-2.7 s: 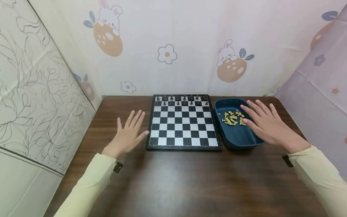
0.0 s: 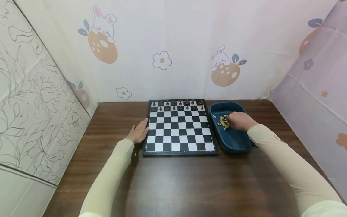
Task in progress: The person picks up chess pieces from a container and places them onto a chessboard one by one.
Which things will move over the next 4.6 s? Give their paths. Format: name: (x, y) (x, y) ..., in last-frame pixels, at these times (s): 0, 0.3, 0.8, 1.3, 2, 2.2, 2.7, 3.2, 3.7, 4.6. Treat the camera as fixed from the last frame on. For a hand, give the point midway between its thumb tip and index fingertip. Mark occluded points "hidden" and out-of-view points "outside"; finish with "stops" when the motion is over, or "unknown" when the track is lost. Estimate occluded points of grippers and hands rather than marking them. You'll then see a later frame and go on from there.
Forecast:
gold chess rook: hidden hidden hidden hidden hidden hidden hidden (212, 134) (210, 140) (209, 145)
right hand: (235, 125) (235, 124) (233, 123) (234, 126) (236, 122) (235, 122) (228, 125) (218, 132) (214, 139) (214, 145)

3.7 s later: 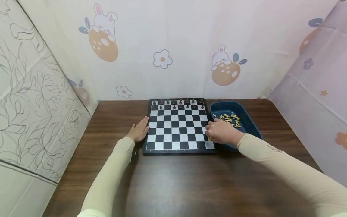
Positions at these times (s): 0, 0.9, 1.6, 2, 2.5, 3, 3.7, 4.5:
right hand: (215, 138) (214, 143) (226, 124) (234, 119) (238, 119) (233, 120) stops

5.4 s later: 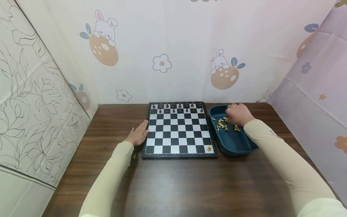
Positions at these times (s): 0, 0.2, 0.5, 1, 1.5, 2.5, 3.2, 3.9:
gold chess bishop: hidden hidden hidden hidden (210, 127) (193, 148) stops
right hand: (236, 119) (235, 118) (232, 117) (226, 119) (217, 125) (197, 145) (198, 146) (215, 129)

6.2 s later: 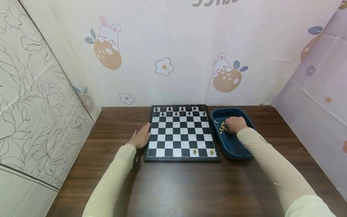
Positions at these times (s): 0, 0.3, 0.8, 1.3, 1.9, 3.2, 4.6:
tall gold chess piece: hidden hidden hidden hidden hidden (206, 130) (178, 151)
right hand: (235, 129) (235, 129) (236, 127) (235, 127) (236, 124) (212, 127) (182, 146)

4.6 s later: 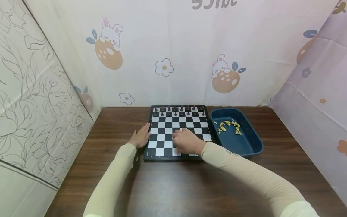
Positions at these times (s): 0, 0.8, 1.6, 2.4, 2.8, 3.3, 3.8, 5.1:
right hand: (181, 145) (181, 147) (202, 131) (232, 118) (240, 121) (246, 123) (245, 124) (237, 119)

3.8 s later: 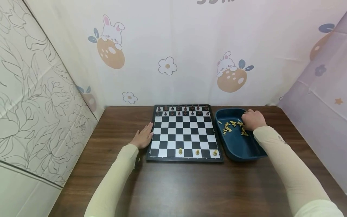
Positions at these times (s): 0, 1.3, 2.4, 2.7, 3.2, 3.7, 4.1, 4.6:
gold chess rook: hidden hidden (199, 128) (185, 134) (167, 143) (162, 146) (158, 149) (154, 152)
right hand: (252, 125) (244, 119) (206, 126) (191, 132) (172, 141) (158, 149) (155, 150) (173, 135)

